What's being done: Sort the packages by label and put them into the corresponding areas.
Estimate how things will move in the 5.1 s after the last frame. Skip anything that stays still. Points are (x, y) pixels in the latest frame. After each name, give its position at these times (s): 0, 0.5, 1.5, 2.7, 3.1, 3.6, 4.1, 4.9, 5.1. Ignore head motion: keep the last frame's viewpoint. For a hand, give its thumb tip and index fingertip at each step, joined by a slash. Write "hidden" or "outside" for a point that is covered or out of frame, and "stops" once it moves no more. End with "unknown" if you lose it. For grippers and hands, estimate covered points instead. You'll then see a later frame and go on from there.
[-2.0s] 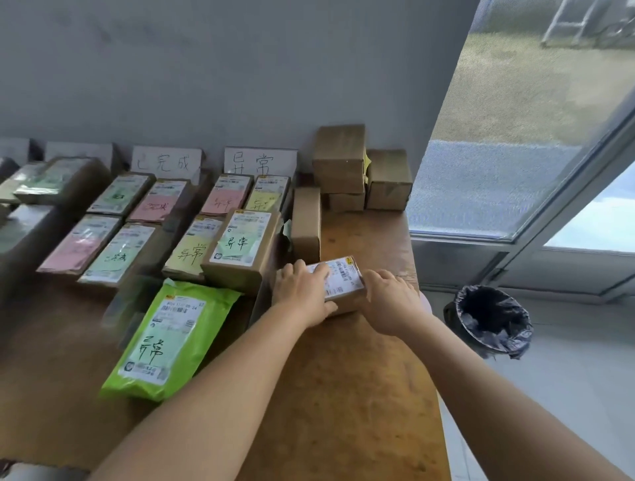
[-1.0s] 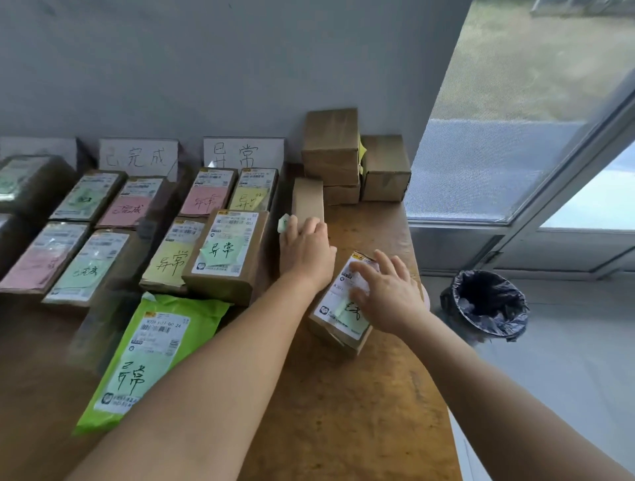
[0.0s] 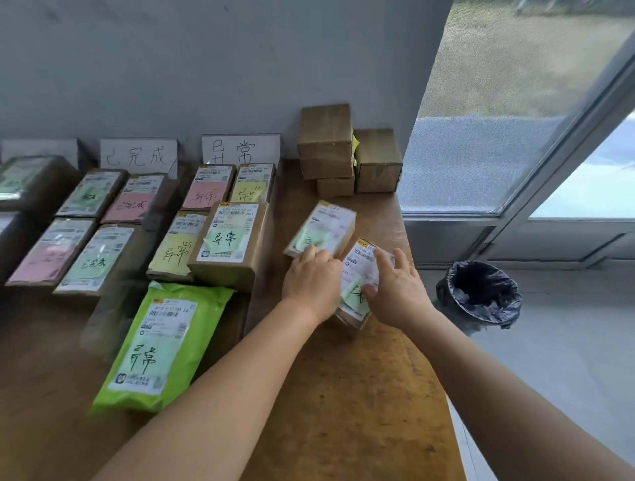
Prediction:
small cardboard box with green 已完成 note: (359, 283) (371, 281) (384, 253) (375, 163) (253, 174) (104, 220) (16, 240) (65, 321) (78, 315)
small cardboard box with green 待处理 note: (321, 231) (327, 235) (330, 232) (271, 156) outside outside outside outside outside
left hand: (340, 269)/(340, 261) (340, 271)/(342, 260) (340, 267)/(328, 249) (307, 214)/(280, 191) (104, 275)/(52, 254) outside outside outside outside
right hand: (365, 283)/(376, 247) (379, 287)/(395, 255) (353, 281)/(372, 259) (340, 225)/(352, 208) (161, 270)/(174, 243) outside outside outside outside

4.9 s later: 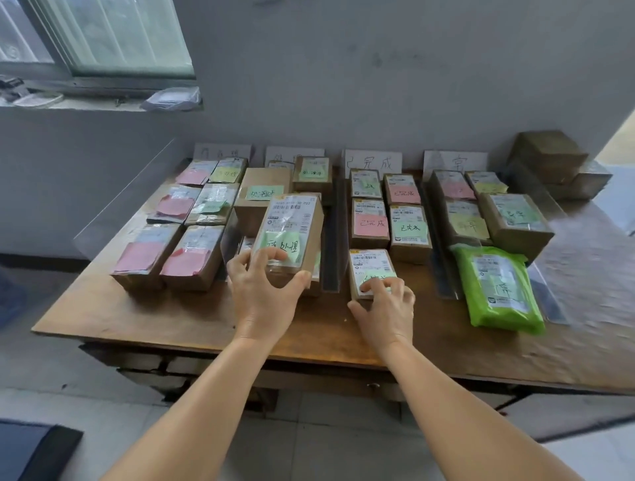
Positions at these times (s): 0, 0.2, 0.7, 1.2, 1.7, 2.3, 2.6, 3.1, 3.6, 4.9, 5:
small cardboard box with green 待处理 note: (289, 234) (282, 243) (278, 240) (222, 209) (155, 169) (155, 162) (156, 170) (144, 167) (134, 170) hidden hidden
left hand: (306, 271)/(288, 255) (300, 279)/(282, 262) (302, 276)/(283, 262) (264, 254)/(240, 239) (186, 206)/(160, 191) (172, 188)/(143, 169) (174, 196)/(150, 179) (173, 196)/(153, 169) (223, 192)/(221, 156) outside outside
right hand: (352, 299)/(361, 286) (356, 297)/(362, 282) (363, 269)/(373, 247) (246, 237)/(260, 207) (175, 194)/(183, 174) (169, 181)/(167, 178) (168, 189)/(173, 185) (170, 182)/(177, 173) (230, 192)/(248, 167) outside outside

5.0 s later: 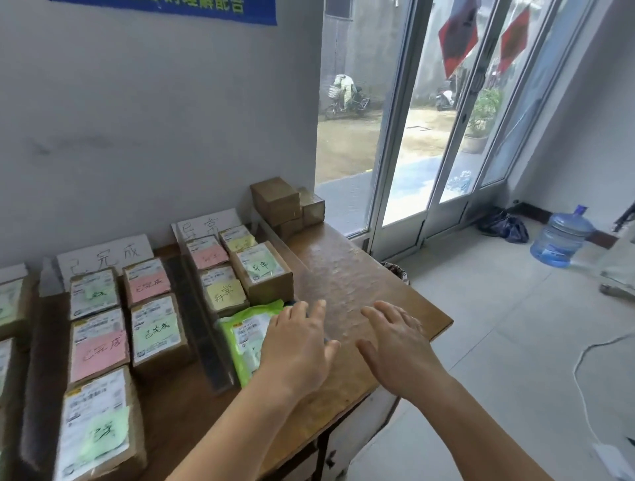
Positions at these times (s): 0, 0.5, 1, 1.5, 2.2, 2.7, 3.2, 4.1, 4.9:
large cardboard box with yellow 已完成 note: (275, 199) (275, 199) (275, 199) (275, 199) (274, 191) (299, 189) (304, 202) (306, 249) (306, 249)
small cardboard box with green 异常 note: (289, 227) (289, 227) (289, 227) (289, 227) (289, 227) (289, 227) (289, 227) (289, 227) (279, 210)
left hand: (342, 329)/(324, 285) (325, 250)/(308, 227) (304, 207)/(289, 194) (295, 194)/(270, 188) (297, 186)/(266, 190) (315, 190)/(297, 193) (315, 192)/(309, 212) (298, 201)/(280, 197) (283, 214)/(275, 215)
right hand: (355, 332)/(358, 299) (346, 258)/(347, 238) (324, 213)/(320, 200) (306, 196)/(306, 186) (310, 203)/(292, 187) (327, 194)/(323, 184) (325, 205)/(322, 191) (311, 210)/(308, 210) (300, 216)/(293, 212)

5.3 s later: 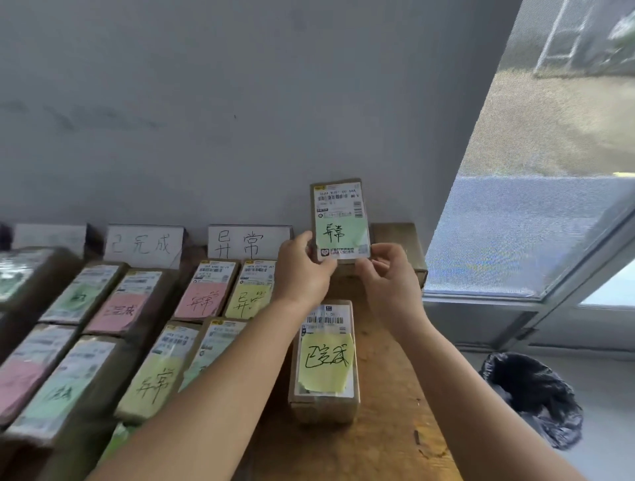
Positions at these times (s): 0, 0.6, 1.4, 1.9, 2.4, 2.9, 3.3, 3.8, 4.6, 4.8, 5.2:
large cardboard box with yellow 已完成 note: (325, 359) (325, 359) (329, 344) (334, 423) outside outside outside outside outside outside outside
small cardboard box with green 异常 note: (339, 221) (116, 423) outside outside outside outside outside outside outside stops
left hand: (336, 252)/(324, 233) (246, 305)/(226, 270) (139, 440)/(122, 399) outside outside outside outside outside unknown
right hand: (358, 256)/(368, 248) (296, 312)/(307, 272) (281, 390)/(336, 357) outside/(321, 460) outside outside outside outside unknown

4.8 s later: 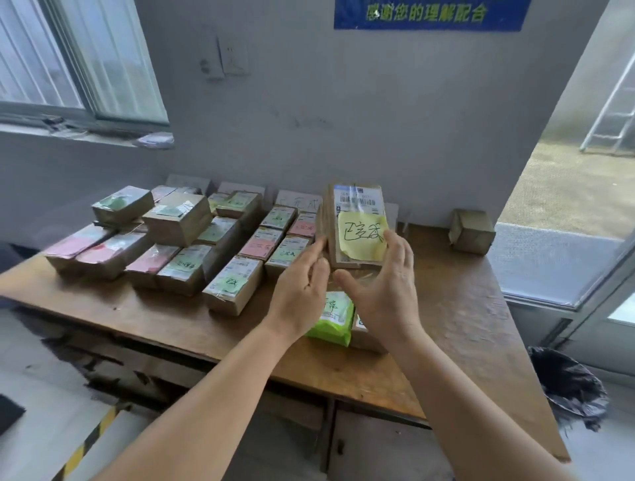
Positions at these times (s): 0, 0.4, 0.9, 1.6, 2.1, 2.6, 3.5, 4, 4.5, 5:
large cardboard box with yellow 已完成 note: (355, 226) (277, 252) (274, 287) (275, 277) (267, 278) stops
taped cardboard box with yellow 已完成 note: (471, 231) (471, 231) (471, 231) (471, 231) (471, 231) (471, 231) (471, 231) (471, 231) (472, 225) (457, 233)
left hand: (325, 255)/(327, 233) (254, 274)/(246, 250) (247, 302)/(252, 286) (250, 289)/(255, 267) (290, 269)/(294, 238) (412, 274)/(409, 243) (470, 242)/(465, 222) (470, 233)/(462, 215) (470, 234)/(459, 219) (456, 239)/(446, 226)
right hand: (335, 271)/(386, 227) (277, 283)/(279, 250) (269, 303)/(272, 283) (260, 290)/(266, 267) (292, 282)/(312, 247) (416, 284)/(430, 251) (488, 246)/(505, 228) (484, 236)/(495, 226) (477, 233)/(484, 232) (467, 240)/(471, 239)

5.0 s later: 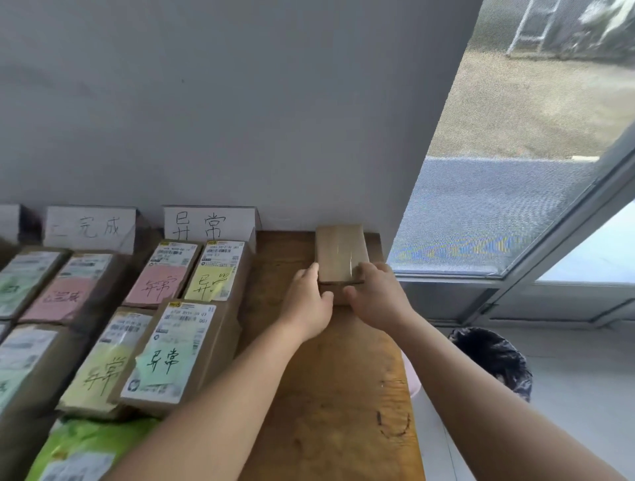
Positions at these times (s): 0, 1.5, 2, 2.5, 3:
taped cardboard box with yellow 已完成 note: (341, 257) (345, 252) (275, 224) (49, 247) outside
left hand: (328, 288)/(315, 258) (321, 273)/(317, 261) (236, 271)/(239, 270) outside outside
right hand: (347, 288)/(356, 277) (357, 282)/(358, 284) (294, 279)/(291, 259) (34, 328)/(40, 295) outside

